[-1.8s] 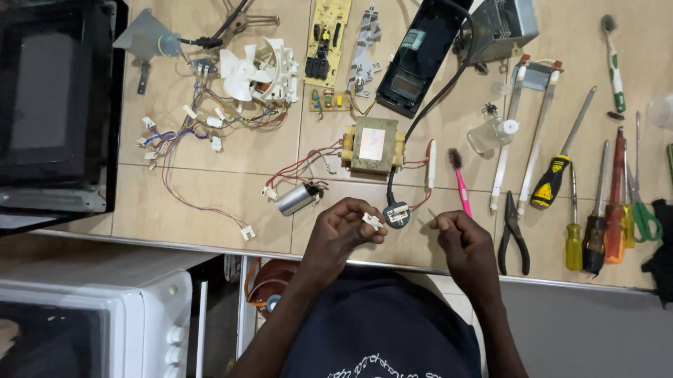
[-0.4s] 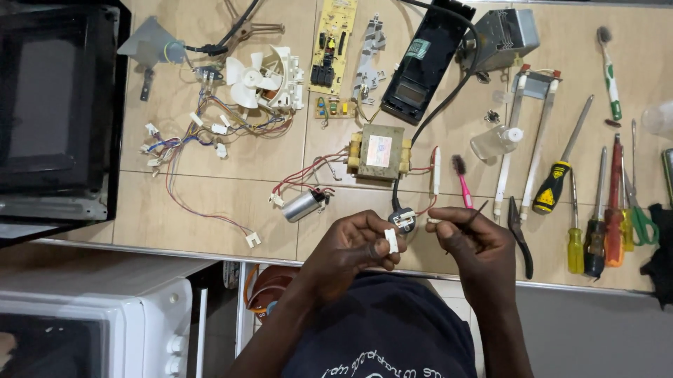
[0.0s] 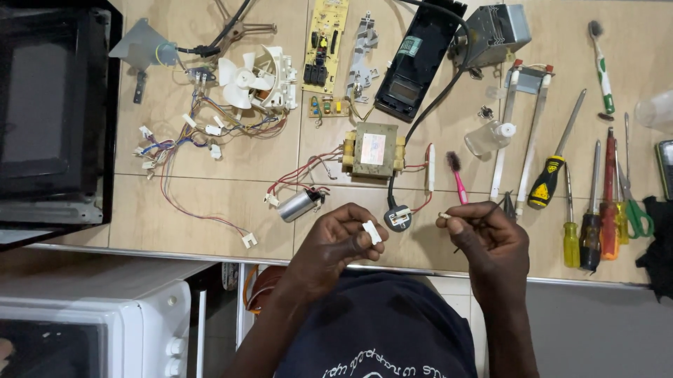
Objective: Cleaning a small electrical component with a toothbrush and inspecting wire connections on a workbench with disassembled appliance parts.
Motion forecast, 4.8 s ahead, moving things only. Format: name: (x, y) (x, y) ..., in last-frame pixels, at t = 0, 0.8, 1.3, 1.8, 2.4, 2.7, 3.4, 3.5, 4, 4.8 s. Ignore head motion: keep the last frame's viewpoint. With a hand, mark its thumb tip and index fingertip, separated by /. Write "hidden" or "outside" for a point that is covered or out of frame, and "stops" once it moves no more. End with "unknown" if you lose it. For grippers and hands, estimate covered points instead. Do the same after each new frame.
small white plastic fuse holder: (371, 232) (360, 230) (359, 230) (360, 230) (360, 230) (360, 230) (360, 228) (360, 229) (358, 226) (339, 228)
small cartridge fuse: (445, 216) (447, 218) (445, 220) (442, 222) (443, 223) (442, 223) (439, 221) (439, 222) (438, 220) (414, 215)
thin metal needle file: (478, 226) (481, 228) (480, 229) (480, 230) (482, 231) (482, 231) (480, 227) (480, 227) (480, 224) (456, 211)
left hand: (371, 240)/(370, 224) (359, 236)/(358, 221) (358, 237)/(357, 223) (359, 237)/(358, 224) (361, 235)/(357, 224) (361, 236)/(357, 224) (361, 235)/(357, 222) (361, 235)/(357, 223) (359, 232)/(355, 220) (336, 232)/(333, 225)
right hand: (451, 223)/(452, 216) (454, 225)/(455, 219) (450, 227)/(453, 221) (446, 230)/(449, 226) (448, 231)/(453, 229) (447, 232)/(452, 229) (443, 230)/(449, 226) (443, 229)/(447, 227) (442, 228)/(446, 225) (417, 223)/(423, 221)

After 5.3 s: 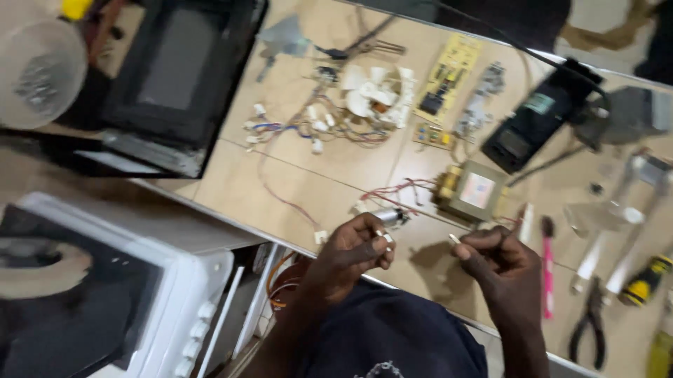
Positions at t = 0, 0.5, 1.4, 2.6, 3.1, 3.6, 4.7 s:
small white plastic fuse holder: (386, 238) (348, 228) (338, 221) (440, 274) (473, 282) (446, 260) (453, 243)
small cartridge fuse: (454, 239) (406, 228) (389, 225) (536, 278) (514, 275) hidden (516, 270)
thin metal needle file: (494, 244) (446, 224) (429, 218) hidden (536, 274) stops
left hand: (384, 245)/(379, 235) (344, 231)/(346, 223) (335, 224)/(338, 215) (444, 280)/(435, 268) (482, 292)/(473, 274) (447, 266)/(445, 254) (453, 250)/(447, 242)
right hand: (458, 251)/(465, 246) (407, 238)/(417, 234) (388, 237)/(399, 235) (541, 282)/(535, 275) (515, 287)/(518, 272) (528, 273)/(528, 265) (533, 279)/(540, 277)

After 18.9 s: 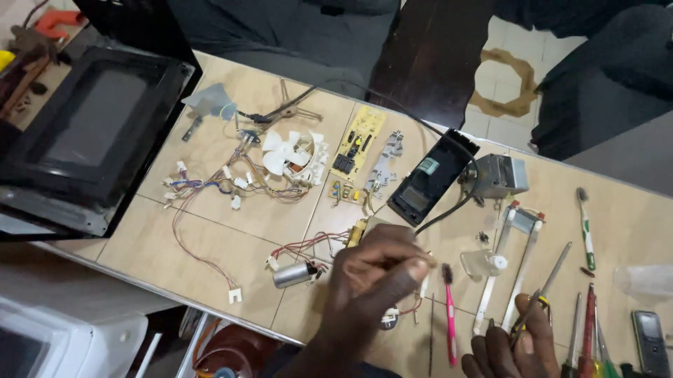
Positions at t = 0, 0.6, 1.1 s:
small cartridge fuse: (430, 259) (411, 260) hidden
thin wire strand: (523, 315) (503, 309) (615, 331)
left hand: (421, 273)/(433, 269) (398, 270)/(401, 256) (311, 264)/(298, 228)
right hand: (525, 335)/(516, 300) (505, 337)/(495, 294) (599, 357)/(593, 327)

